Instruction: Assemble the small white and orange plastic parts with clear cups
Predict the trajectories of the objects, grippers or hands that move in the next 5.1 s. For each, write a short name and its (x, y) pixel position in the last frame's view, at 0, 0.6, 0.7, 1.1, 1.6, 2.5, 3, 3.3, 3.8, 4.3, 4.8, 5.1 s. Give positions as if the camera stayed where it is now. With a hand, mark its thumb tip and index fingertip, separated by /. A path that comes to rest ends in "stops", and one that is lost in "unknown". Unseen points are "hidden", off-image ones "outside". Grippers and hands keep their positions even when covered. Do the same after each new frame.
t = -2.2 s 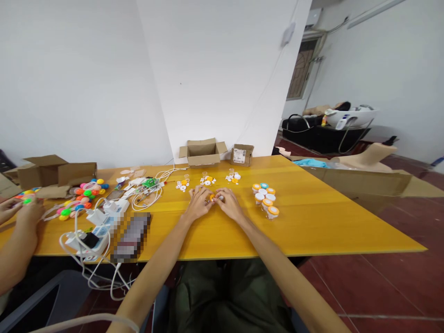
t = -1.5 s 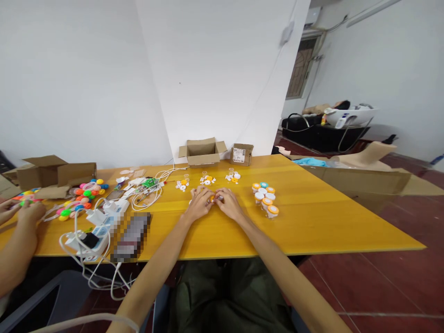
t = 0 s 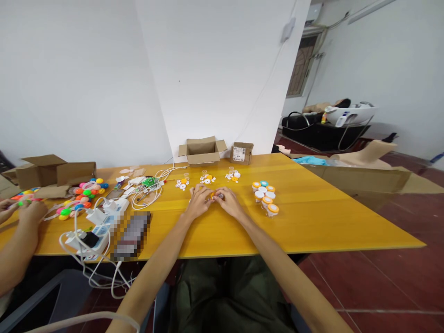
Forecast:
left hand: (213, 200)/(216, 194) (215, 199)/(217, 194) (215, 198)/(217, 193) (214, 198)/(215, 193) (213, 199)/(215, 193) (214, 200)/(216, 195) (215, 200)/(216, 195) (214, 198)/(215, 193) (208, 193)/(208, 188) (206, 196)/(209, 192) stops

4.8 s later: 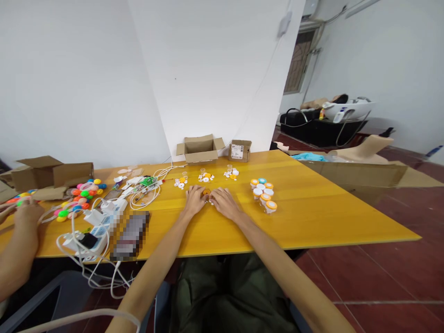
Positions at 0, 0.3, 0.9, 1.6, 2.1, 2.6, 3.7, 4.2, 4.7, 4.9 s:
left hand: (207, 195)/(208, 190) (207, 194)/(209, 191) (212, 196)/(213, 195) (211, 195)/(213, 196) (210, 196)/(213, 196) (210, 197)/(213, 197) (206, 195)/(211, 195) (195, 185)/(196, 187) (199, 184)/(200, 187) (200, 183)/(201, 186)
right hand: (211, 199)/(208, 202) (212, 198)/(208, 202) (213, 193)/(210, 195) (212, 194)/(212, 195) (214, 193)/(212, 193) (215, 194)/(212, 194) (220, 190)/(215, 189) (217, 193)/(212, 192) (208, 192)/(206, 190) (204, 196)/(204, 188)

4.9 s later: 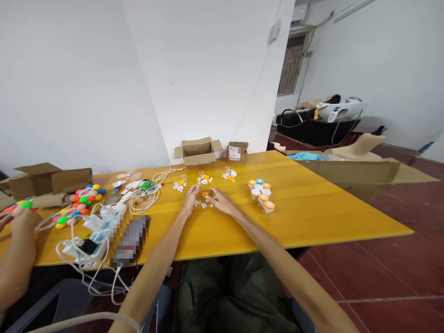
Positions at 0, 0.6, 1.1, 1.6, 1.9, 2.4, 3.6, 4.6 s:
left hand: (199, 186)/(200, 188) (189, 183)/(193, 184) (181, 179)/(187, 183) (179, 178)/(187, 183) (186, 179)/(190, 184) (190, 179)/(194, 187) (197, 183)/(201, 191) (201, 189)/(205, 199)
right hand: (204, 198)/(203, 191) (195, 207)/(198, 189) (191, 206)/(193, 190) (190, 205)/(191, 195) (190, 204)/(190, 196) (193, 201)/(193, 200) (237, 188)/(239, 187) (245, 170)/(244, 171)

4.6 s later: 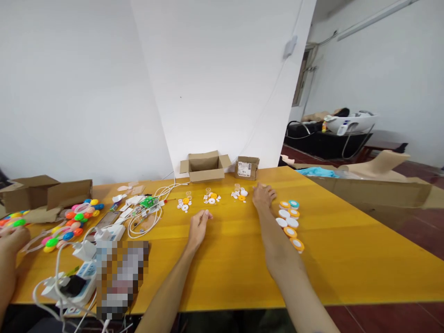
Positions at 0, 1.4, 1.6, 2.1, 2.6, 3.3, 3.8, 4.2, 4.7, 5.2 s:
white and orange plastic assembly: (297, 245) (297, 245) (297, 245) (297, 245) (297, 245) (297, 245) (297, 245) (280, 248) (217, 236) (218, 243)
left hand: (209, 210)/(212, 220) (210, 207)/(212, 217) (212, 208)/(214, 218) (219, 212)/(219, 222) (225, 219)/(221, 230) (224, 219)/(221, 230) (224, 219)/(220, 228) (220, 216)/(220, 223) (217, 217)/(219, 220) (216, 220)/(216, 224)
right hand: (255, 186)/(254, 187) (254, 197)/(257, 190) (243, 205)/(244, 195) (267, 196)/(270, 200) unknown

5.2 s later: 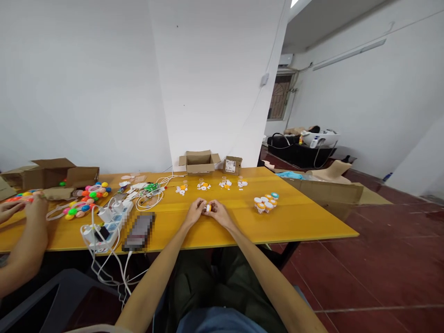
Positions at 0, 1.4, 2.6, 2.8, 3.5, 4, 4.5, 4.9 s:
clear plastic cup: (205, 209) (207, 207) (205, 208) (205, 208) (204, 208) (200, 202) (184, 205) (189, 201)
left hand: (207, 201)/(207, 206) (209, 203)/(206, 209) (211, 207)/(208, 208) (211, 208)/(208, 207) (208, 203)/(201, 214) (200, 198)/(197, 205) (183, 202)/(181, 201) (190, 202)/(188, 200)

